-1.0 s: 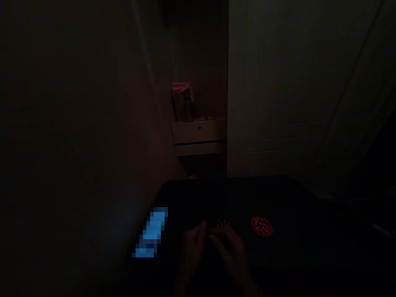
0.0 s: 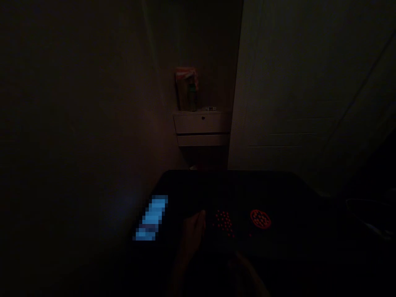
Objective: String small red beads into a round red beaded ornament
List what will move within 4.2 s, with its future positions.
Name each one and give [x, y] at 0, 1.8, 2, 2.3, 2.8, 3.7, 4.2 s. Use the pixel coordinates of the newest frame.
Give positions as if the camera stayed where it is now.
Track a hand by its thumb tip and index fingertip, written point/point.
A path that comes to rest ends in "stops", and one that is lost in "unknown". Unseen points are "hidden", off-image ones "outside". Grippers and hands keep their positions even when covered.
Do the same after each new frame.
left hand: [204, 211]/[205, 229] [206, 204]/[205, 221] [205, 204]/[205, 220] [204, 203]/[205, 214] [206, 208]/[206, 210] [206, 206]/[205, 212] [205, 207]/[205, 208]

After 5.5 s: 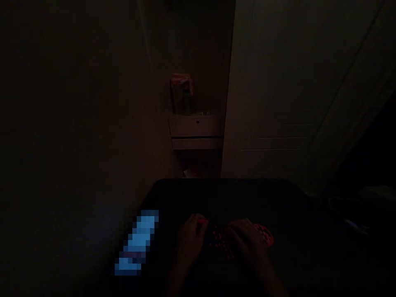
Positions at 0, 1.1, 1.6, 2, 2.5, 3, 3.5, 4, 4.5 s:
left hand: [205, 220]/[207, 223] [201, 217]/[207, 225] [206, 224]/[209, 227] [207, 226]/[210, 229] [208, 234]/[211, 228] [208, 223]/[212, 231] [208, 222]/[211, 234] [213, 226]/[216, 232] [211, 224]/[214, 227]
right hand: [230, 229]/[225, 227] [227, 228]/[219, 221] [212, 231]/[207, 225] [215, 230]/[209, 230] [215, 231]/[213, 233] [218, 229]/[212, 229] [217, 232]/[208, 226] [220, 228]/[211, 227] [218, 228]/[213, 226]

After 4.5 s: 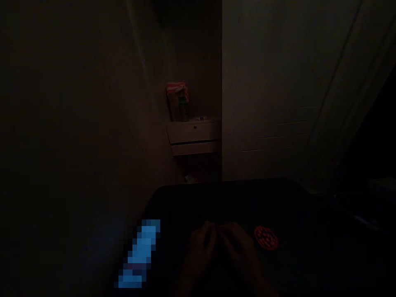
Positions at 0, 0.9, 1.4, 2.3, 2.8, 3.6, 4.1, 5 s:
left hand: [214, 229]/[218, 233] [206, 225]/[209, 220] [203, 224]/[208, 226] [202, 225]/[208, 221] [202, 223]/[205, 218] [218, 232]/[224, 233] [215, 230]/[221, 229] unknown
right hand: [222, 234]/[216, 231] [226, 228]/[222, 234] [228, 229]/[223, 227] [224, 230]/[221, 231] [226, 229]/[223, 226] [223, 232]/[218, 232] [226, 231]/[220, 229] [230, 231]/[223, 229]

